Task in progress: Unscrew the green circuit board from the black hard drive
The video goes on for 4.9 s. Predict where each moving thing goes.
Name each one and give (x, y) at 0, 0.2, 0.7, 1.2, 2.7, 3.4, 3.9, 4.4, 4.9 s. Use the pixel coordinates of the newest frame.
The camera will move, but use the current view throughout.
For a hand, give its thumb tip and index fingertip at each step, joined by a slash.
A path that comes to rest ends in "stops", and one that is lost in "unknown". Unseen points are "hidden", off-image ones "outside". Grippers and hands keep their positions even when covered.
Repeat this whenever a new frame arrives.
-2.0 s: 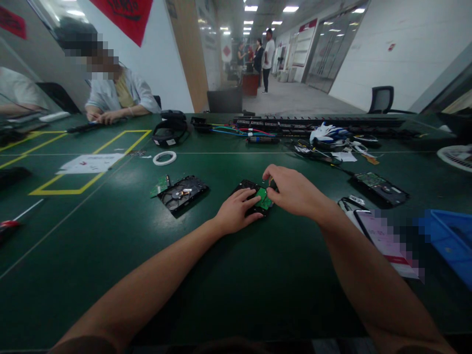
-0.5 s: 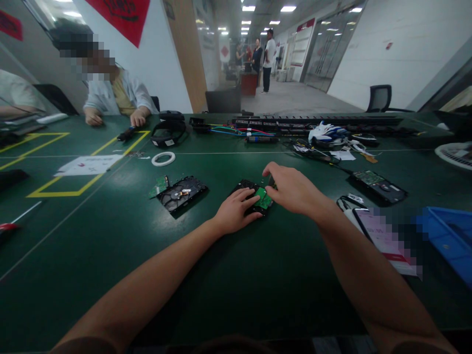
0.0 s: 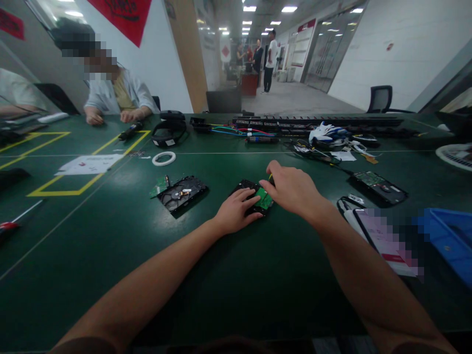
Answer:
right hand: (265, 180)/(270, 174) (267, 182)/(266, 178) (267, 185)/(265, 178) (267, 184)/(263, 177) (272, 191)/(263, 184) (269, 189)/(264, 183) (273, 191)/(263, 188) (270, 189)/(268, 180) (272, 188)/(271, 181)

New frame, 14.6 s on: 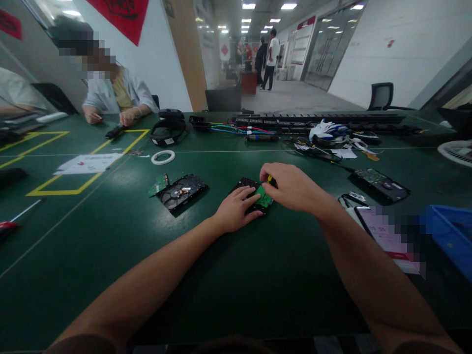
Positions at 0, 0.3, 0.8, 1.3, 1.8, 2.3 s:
yellow and black screwdriver: (270, 180) (270, 179) (274, 175) (283, 165) (277, 180) (276, 182)
right hand: (267, 184)/(264, 183) (268, 182)/(264, 179) (272, 178)/(268, 173) (282, 167)/(280, 166) (273, 182)/(272, 180) (272, 182)/(272, 181)

